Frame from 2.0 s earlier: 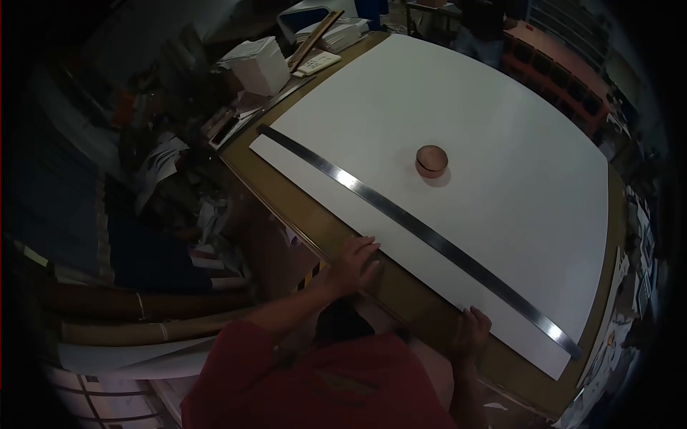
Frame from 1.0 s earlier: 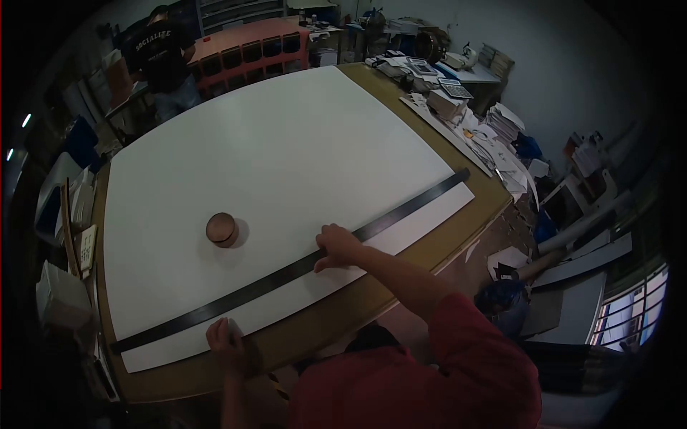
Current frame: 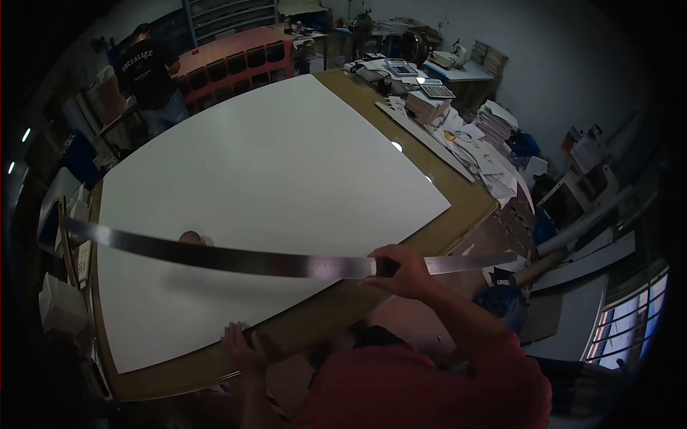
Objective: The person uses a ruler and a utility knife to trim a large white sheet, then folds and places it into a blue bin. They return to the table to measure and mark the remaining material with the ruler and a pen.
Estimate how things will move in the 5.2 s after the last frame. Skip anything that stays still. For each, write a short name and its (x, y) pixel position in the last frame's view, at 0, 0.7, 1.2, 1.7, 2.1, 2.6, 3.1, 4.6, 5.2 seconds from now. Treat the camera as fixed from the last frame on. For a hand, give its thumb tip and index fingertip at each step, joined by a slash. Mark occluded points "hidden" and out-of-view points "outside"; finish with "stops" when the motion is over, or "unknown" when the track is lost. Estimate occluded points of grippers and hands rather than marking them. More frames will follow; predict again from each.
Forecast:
long steel ruler: (311, 267) (421, 129) (405, 128) (410, 140) stops
short steel ruler: (95, 364) (95, 364) (95, 364) (95, 364) (95, 364) (95, 364) (95, 364) (92, 355) (103, 321)
left hand: (254, 334)/(239, 324) (317, 287)/(300, 276) (316, 287)/(302, 275) (315, 289)/(300, 274) (319, 286)/(302, 274) (314, 375)/(304, 366) (256, 418)/(251, 413) (119, 396)/(126, 401) (158, 400)/(168, 408)
right hand: (363, 284)/(371, 258) (423, 148)/(433, 147) (405, 141)/(414, 139) (398, 147)/(403, 139) (379, 215)/(375, 197) (331, 292)/(323, 272) (227, 343)/(212, 328) (216, 343)/(213, 328) (210, 366)/(204, 353)

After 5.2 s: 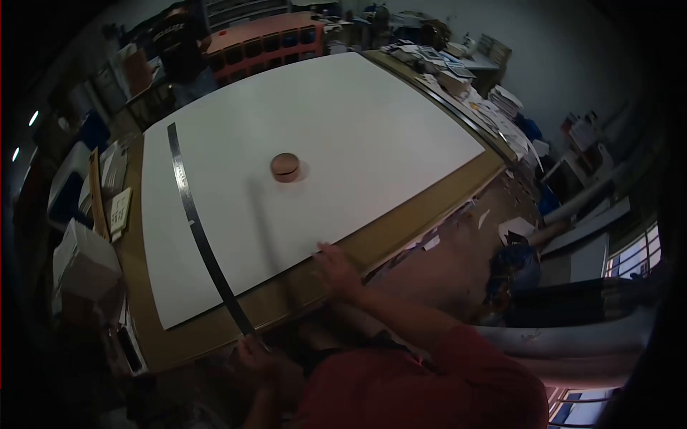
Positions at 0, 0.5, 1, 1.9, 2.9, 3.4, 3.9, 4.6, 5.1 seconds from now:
short steel ruler: (194, 223) (411, 156) (501, 136) (438, 113) (438, 110) (457, 115) (452, 121) (445, 109) (450, 120)
left hand: (245, 334)/(257, 345) (408, 267)/(406, 274) (496, 219)/(493, 220) (454, 153)/(446, 142) (453, 151)/(446, 139) (453, 141)/(446, 128) (452, 127)/(443, 114) stops
right hand: (319, 273)/(318, 254) (455, 271)/(459, 255) (492, 189)/(497, 183) (466, 145)/(467, 139) (466, 142)/(465, 133) (491, 162)/(490, 152) (488, 161)/(487, 151) (488, 155)/(485, 143) (485, 157)/(482, 147)

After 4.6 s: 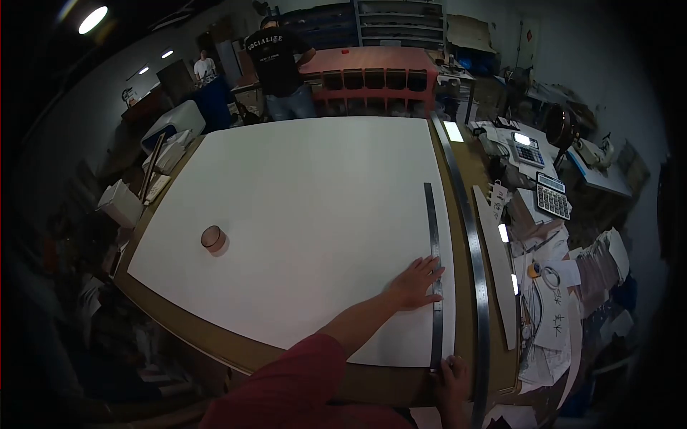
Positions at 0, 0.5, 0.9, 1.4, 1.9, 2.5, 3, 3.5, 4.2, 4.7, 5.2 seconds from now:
short steel ruler: (436, 270) (439, 289) (439, 287) (440, 286) (441, 278) (440, 277) (439, 279) (440, 285) (439, 282) (437, 274) (438, 272)

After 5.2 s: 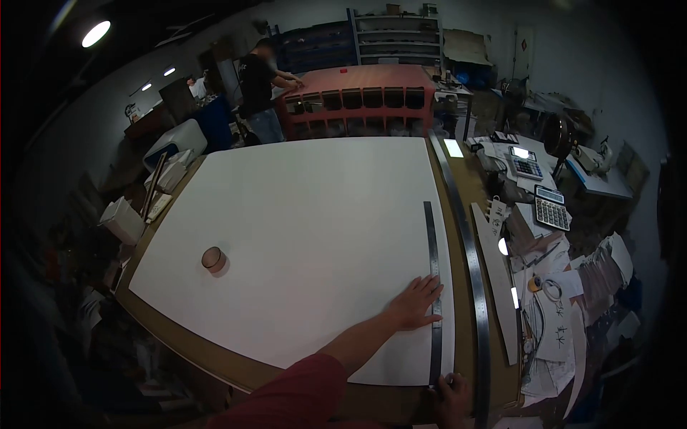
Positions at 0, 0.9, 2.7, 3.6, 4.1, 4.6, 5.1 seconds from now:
short steel ruler: (436, 292) (437, 293) (436, 292) (439, 304) (438, 304) (439, 307) (439, 299)

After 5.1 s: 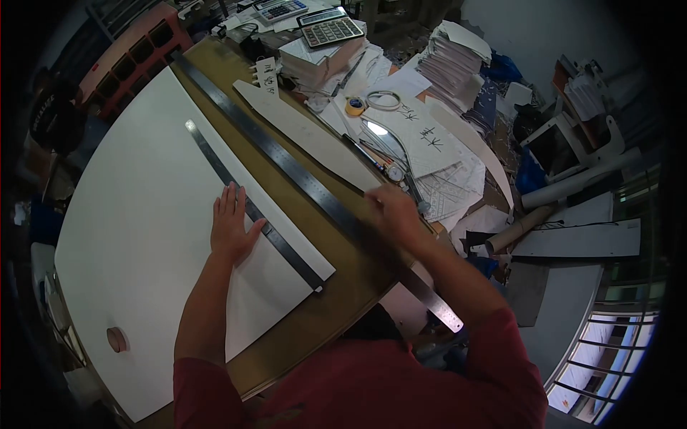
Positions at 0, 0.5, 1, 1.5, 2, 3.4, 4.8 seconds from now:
short steel ruler: (244, 207) (238, 200) (238, 203) (243, 206) (253, 218) (250, 209) (248, 212)
slim pen: hidden hidden (415, 101) (308, 233) (339, 263) (334, 265) (332, 265)
right hand: (368, 202)/(368, 196) (376, 154)/(381, 151) (413, 92)/(414, 91) (311, 249)/(303, 238) (333, 291)/(323, 275) (327, 290)/(319, 280) (326, 291)/(316, 280)

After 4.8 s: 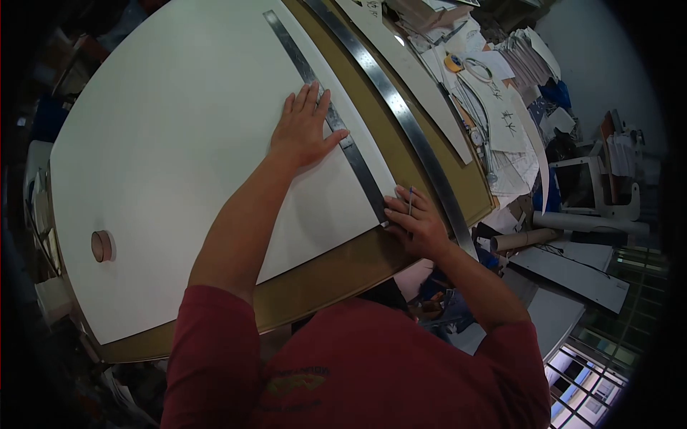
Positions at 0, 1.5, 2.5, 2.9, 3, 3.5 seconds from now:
short steel ruler: (333, 118) (335, 122) (318, 92) (312, 80) hidden hidden
slim pen: (410, 203) (434, 128) outside outside stops
right hand: (392, 229)/(389, 214) (430, 158)/(417, 139) outside/(269, 2) outside/(265, 6) stops

